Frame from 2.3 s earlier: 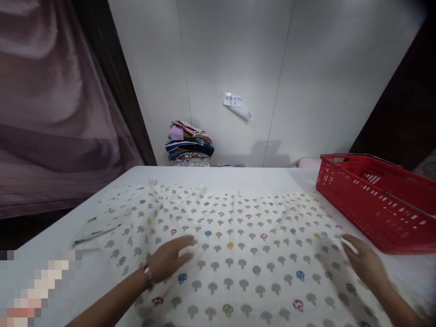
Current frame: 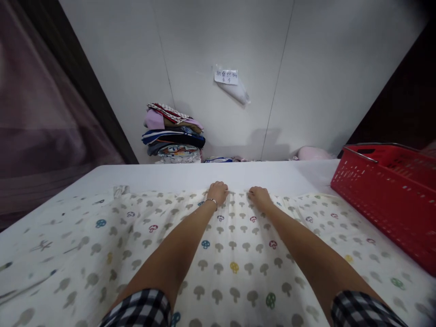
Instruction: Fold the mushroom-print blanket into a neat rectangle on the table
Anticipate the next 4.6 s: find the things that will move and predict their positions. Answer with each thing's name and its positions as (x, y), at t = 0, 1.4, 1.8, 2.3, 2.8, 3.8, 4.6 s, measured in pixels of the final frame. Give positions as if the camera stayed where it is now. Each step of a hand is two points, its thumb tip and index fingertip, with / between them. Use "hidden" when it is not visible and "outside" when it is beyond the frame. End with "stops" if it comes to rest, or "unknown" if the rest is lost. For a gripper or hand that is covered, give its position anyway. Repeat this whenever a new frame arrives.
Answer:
white mushroom-print blanket: (234, 254) (234, 249) (234, 249) (234, 247) (232, 247) (230, 245) (230, 244)
left hand: (229, 191)/(228, 191) (231, 192)/(231, 189) (229, 191)/(227, 190) (227, 186)/(226, 187) (245, 205)/(245, 198) stops
right hand: (250, 193)/(250, 195) (248, 193)/(247, 190) (249, 190)/(249, 191) (248, 188)/(248, 189) (256, 193)/(260, 189) (297, 191)/(295, 191) (307, 196)/(305, 195)

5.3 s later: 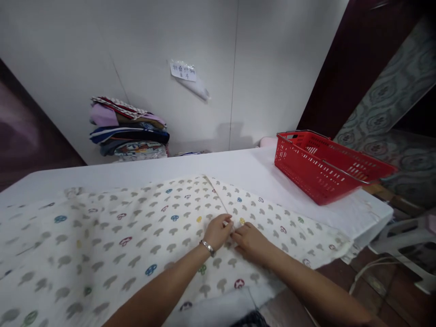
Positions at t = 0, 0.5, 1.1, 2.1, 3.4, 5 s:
white mushroom-print blanket: (184, 227) (182, 232) (180, 234) (179, 238) (184, 233) (180, 228)
left hand: (231, 222)/(233, 217) (251, 258)/(249, 258) (254, 253)/(253, 260) (256, 260)/(259, 263) (246, 240)/(245, 239) (213, 209)/(214, 211)
right hand: (238, 245)/(232, 239) (274, 248)/(270, 244) (262, 250)/(257, 249) (261, 269)/(250, 261) (270, 271)/(255, 261) (292, 191)/(290, 187)

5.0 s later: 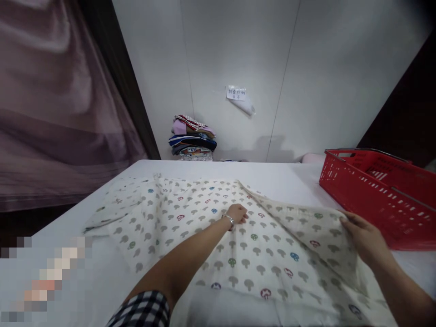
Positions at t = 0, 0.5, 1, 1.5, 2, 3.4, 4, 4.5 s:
white mushroom-print blanket: (218, 218) (231, 221) (231, 220) (231, 222) (231, 223) (236, 225) (242, 225) (242, 223)
left hand: (247, 210)/(247, 213) (233, 183)/(235, 184) (233, 178)/(234, 180) (236, 179)/(235, 180) (235, 180)/(235, 180) (261, 184)/(261, 183) (258, 181)/(258, 181) (256, 180)/(255, 181)
right hand: (340, 213)/(337, 208) (338, 177)/(338, 172) (335, 172)/(336, 169) (339, 173)/(338, 169) (332, 174)/(330, 170) (325, 170)/(324, 170) (318, 174)/(316, 173) (307, 179)/(310, 175)

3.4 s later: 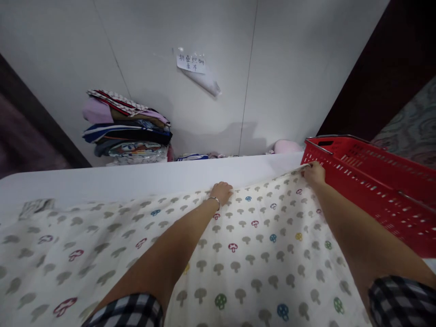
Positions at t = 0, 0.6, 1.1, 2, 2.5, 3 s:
white mushroom-print blanket: (201, 262) (210, 258) (210, 253) (193, 234) (193, 253) (193, 257)
left hand: (232, 192)/(232, 191) (228, 187)/(229, 187) (226, 186)/(225, 187) (238, 244)/(241, 232) outside outside
right hand: (306, 167)/(304, 165) (298, 171)/(295, 169) (285, 176)/(288, 171) (293, 209)/(289, 200) (391, 274)/(379, 265) (369, 260)/(366, 255)

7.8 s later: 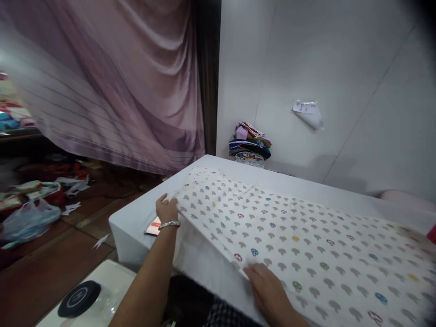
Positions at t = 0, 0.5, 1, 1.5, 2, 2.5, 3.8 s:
white mushroom-print blanket: (290, 238) (289, 243) (318, 248) (312, 244) (315, 244) (317, 238) (335, 262)
right hand: (254, 281)/(242, 272) (247, 275)/(242, 267) (264, 242)/(264, 236) (257, 244)/(255, 232) (261, 191)/(263, 186) (263, 189)/(261, 184) (264, 219)/(265, 208)

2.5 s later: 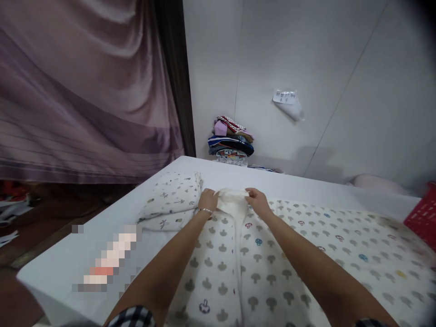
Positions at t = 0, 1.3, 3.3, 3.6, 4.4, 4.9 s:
white mushroom-print blanket: (310, 254) (346, 324) (279, 239) (281, 236) (281, 236) (280, 244)
left hand: (217, 192)/(217, 198) (234, 260)/(241, 241) (199, 175)/(200, 176) unknown
right hand: (246, 198)/(244, 191) (245, 258)/(246, 236) (235, 194)/(236, 196) (236, 189)/(236, 191) (228, 187)/(229, 188) (229, 189)/(232, 189)

